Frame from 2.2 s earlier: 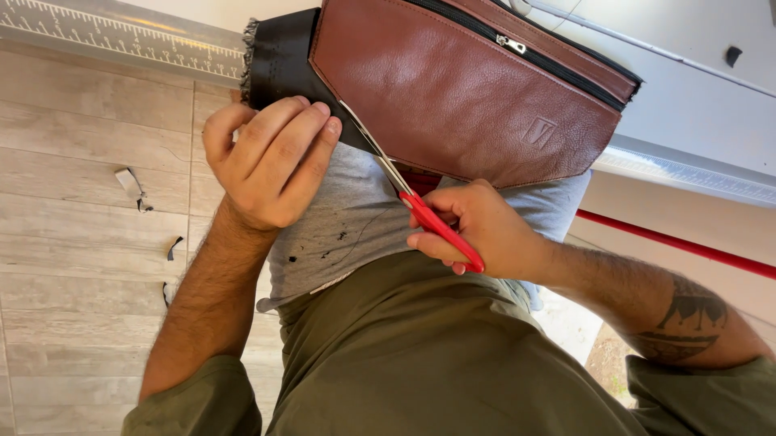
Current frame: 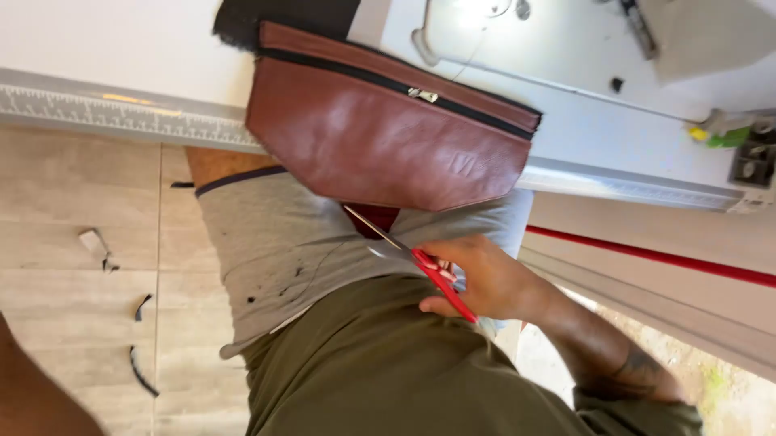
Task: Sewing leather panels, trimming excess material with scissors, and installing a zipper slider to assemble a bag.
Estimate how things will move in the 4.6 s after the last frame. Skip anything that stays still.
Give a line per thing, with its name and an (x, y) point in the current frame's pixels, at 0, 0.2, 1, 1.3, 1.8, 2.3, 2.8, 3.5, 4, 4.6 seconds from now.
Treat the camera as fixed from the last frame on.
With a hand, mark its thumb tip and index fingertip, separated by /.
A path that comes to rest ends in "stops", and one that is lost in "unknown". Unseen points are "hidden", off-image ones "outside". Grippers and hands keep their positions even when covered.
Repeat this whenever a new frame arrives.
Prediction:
red-handled scissors: (418, 256) (491, 254) (631, 80) (633, 69) (642, 63) stops
brown leather panel with zipper pocket: (390, 136) (390, 136) (408, 136) (410, 133) (399, 130) (399, 129) (515, 136) (392, 124) (358, 136) (390, 283)
half-moon leather panel with black lining: hidden hidden outside outside outside outside (614, 368) (595, 232) (609, 275) (523, 302)
black fabric offcut: hidden (54, 324) (148, 309) stops
right hand: (420, 308)/(423, 266) (491, 305)/(487, 253) (662, 129)/(662, 85) (670, 130)/(649, 110) (474, 125)/(502, 82) (498, 114)/(513, 94) (526, 323)/(446, 267) (569, 226)/(575, 224) (566, 253)/(561, 248) (456, 261)/(457, 252)

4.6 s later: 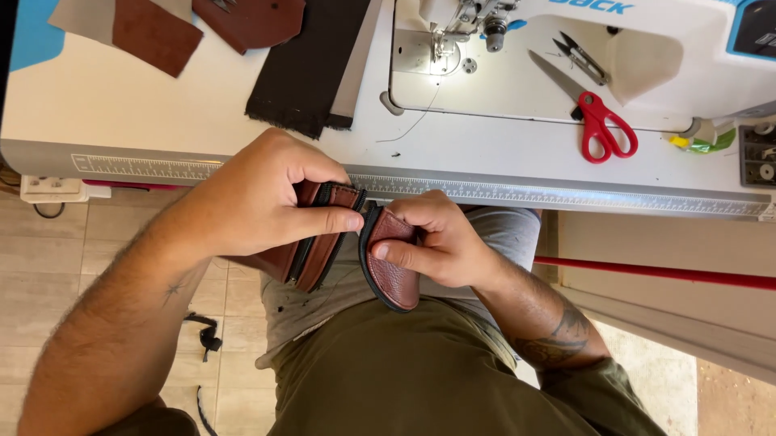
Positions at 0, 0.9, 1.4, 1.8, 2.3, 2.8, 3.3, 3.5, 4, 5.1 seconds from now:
brown leather panel with zipper pocket: (295, 246) hidden hidden hidden (330, 265) (304, 284) (300, 292) (301, 294) (301, 296) (301, 289)
half-moon leather panel with black lining: (390, 260) (467, 246) hidden hidden hidden (363, 223) (343, 234) (344, 235) (341, 237) hidden
metal zipper slider: hidden hidden hidden hidden (696, 130) (398, 202) (377, 206) (373, 212) (369, 213) (378, 222)
right hand: (375, 250)/(384, 247) (437, 257)/(434, 219) outside outside (680, 144)/(707, 121) (402, 206)/(404, 197) (376, 213)/(381, 201) (373, 209)/(372, 203) (368, 210)/(373, 205) (381, 232)/(378, 216)

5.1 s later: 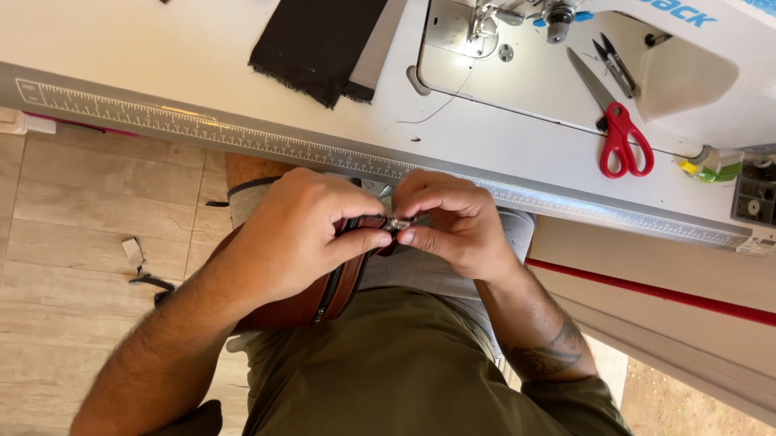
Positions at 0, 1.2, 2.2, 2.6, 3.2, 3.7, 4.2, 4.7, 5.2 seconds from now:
brown leather panel with zipper pocket: (309, 294) (327, 303) (322, 303) stops
half-moon leather panel with black lining: hidden (449, 235) (435, 239) (429, 235) stops
metal zipper slider: (399, 224) (382, 243) stops
left hand: (392, 238)/(374, 238) (382, 256)/(391, 239) (379, 234)/(366, 256) (382, 232)/(375, 254) (378, 229)/(375, 241) (381, 235)/(365, 248) (385, 235)/(360, 249) (380, 233)/(368, 246) (382, 243)/(374, 248)
right hand: (402, 237)/(400, 218) (414, 240)/(417, 191) (392, 243)/(381, 227) (391, 231)/(383, 222) (398, 238)/(402, 199) (393, 239)/(396, 195) (394, 237)/(395, 195) (388, 229)/(387, 222) (387, 232)/(383, 231)

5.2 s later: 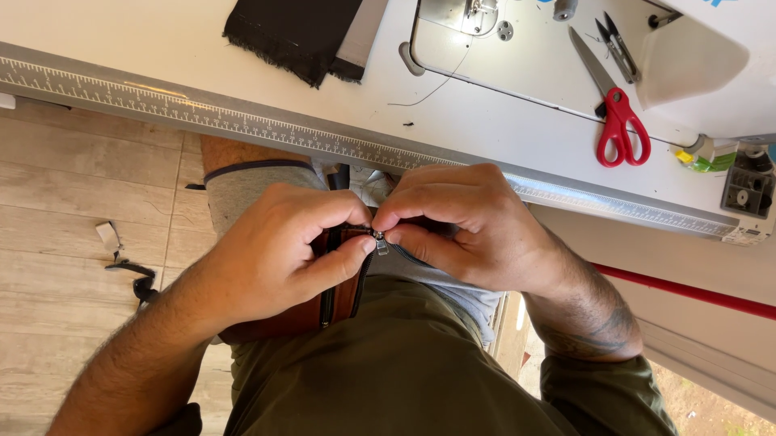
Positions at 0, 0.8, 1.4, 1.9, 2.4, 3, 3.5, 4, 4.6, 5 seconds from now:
brown leather panel with zipper pocket: (308, 309) (307, 311) (301, 311) (293, 312) (303, 311) (313, 312) (307, 312) (311, 312) (287, 324) (261, 325)
half-moon leather panel with black lining: (424, 230) (414, 242) (401, 240) (396, 249) (390, 258) (377, 266) (359, 260) (358, 263) (355, 261) (352, 260)
metal zipper slider: (380, 241) (374, 236) (363, 228) (354, 233) (365, 233) (357, 224) (355, 229) (351, 241) (346, 241) (348, 268)
left hand: (375, 241)/(366, 245) (363, 227)/(361, 236) (354, 223)/(348, 231) (348, 223)/(347, 233) (355, 224)/(350, 232) (351, 237)/(351, 222) (368, 239)/(332, 206) (363, 237)/(335, 212) (347, 226)/(347, 207) (290, 193)/(301, 190)
right hand: (381, 230)/(377, 228) (377, 223)/(370, 225) (366, 243)/(373, 223) (362, 240)/(358, 227) (370, 235)/(363, 227) (363, 230)/(352, 227) (359, 224)/(358, 219) (359, 227)/(355, 237) (347, 250)/(351, 236) (337, 248)/(341, 253)

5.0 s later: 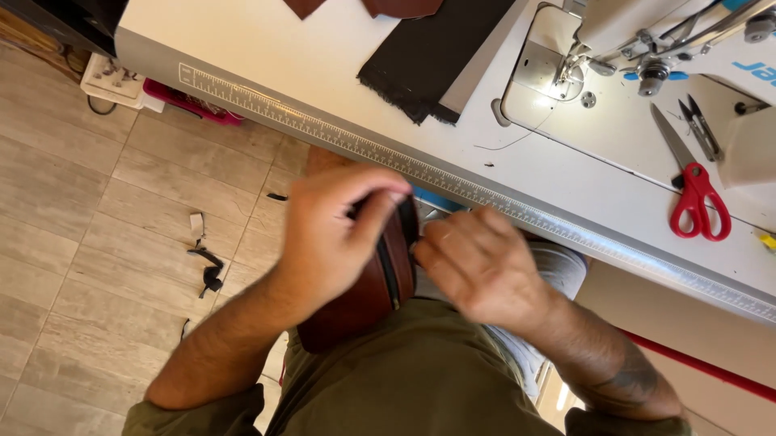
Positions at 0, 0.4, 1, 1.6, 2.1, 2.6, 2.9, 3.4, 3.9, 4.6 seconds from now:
brown leather panel with zipper pocket: (359, 288) (371, 290) (522, 243) (568, 209) (542, 269) (547, 299) (558, 304) (424, 271) (423, 281) (419, 277)
half-moon leather panel with black lining: (436, 254) (435, 252) (455, 308) (482, 258) (468, 275) (472, 288) (472, 291) (492, 258) (451, 230) (445, 216)
metal zipper slider: (431, 261) (427, 283) (521, 267) (551, 236) (623, 164) (548, 249) hidden hidden hidden hidden
left hand: (402, 192)/(411, 191) (403, 244)/(419, 168) (342, 340)/(410, 232) (500, 297)/(527, 209) (472, 322)/(524, 245) (469, 331)/(518, 271) (443, 314)/(465, 282) (397, 224)/(439, 175) (364, 170)/(376, 118) (356, 167)/(361, 120)
right hand: (423, 245)/(424, 250) (441, 283)/(436, 282) (530, 269)/(528, 273) (561, 233)/(558, 244) (627, 170)/(631, 167) (529, 268)/(527, 251) (554, 274)/(549, 260) (593, 252)/(584, 240) (596, 267)/(569, 257) (560, 253)/(559, 216)

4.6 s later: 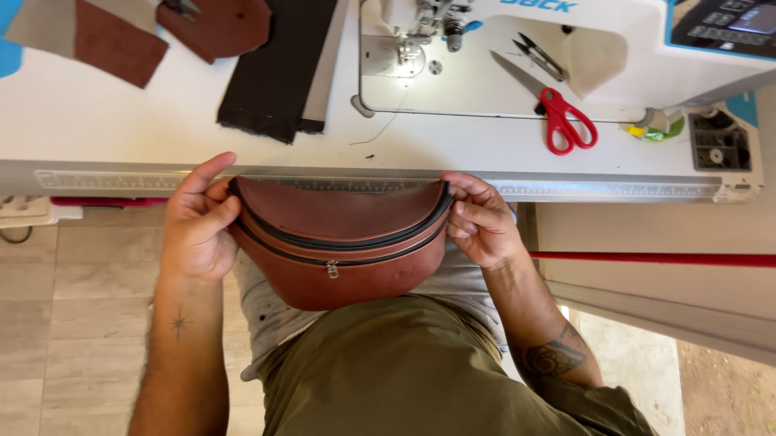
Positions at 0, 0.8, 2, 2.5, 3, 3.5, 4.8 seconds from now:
brown leather panel with zipper pocket: (337, 279) (314, 285) (346, 287) (355, 280) (345, 276) (340, 280) (327, 288)
half-moon leather panel with black lining: (339, 214) (348, 224) (430, 230) (588, 208) (394, 263) (386, 268) (363, 225)
left hand: (235, 202)/(227, 157) (250, 205)/(232, 157) (348, 279)/(333, 237) (310, 292)/(307, 276) (355, 261)/(354, 224) (360, 261)/(355, 219) (350, 278)/(354, 209)
right hand: (456, 207)/(443, 175) (438, 216)/(428, 201) (484, 185)/(477, 194) (735, 156)/(714, 171) (381, 251)/(385, 231) (356, 259)/(367, 240) (385, 256)/(375, 242)

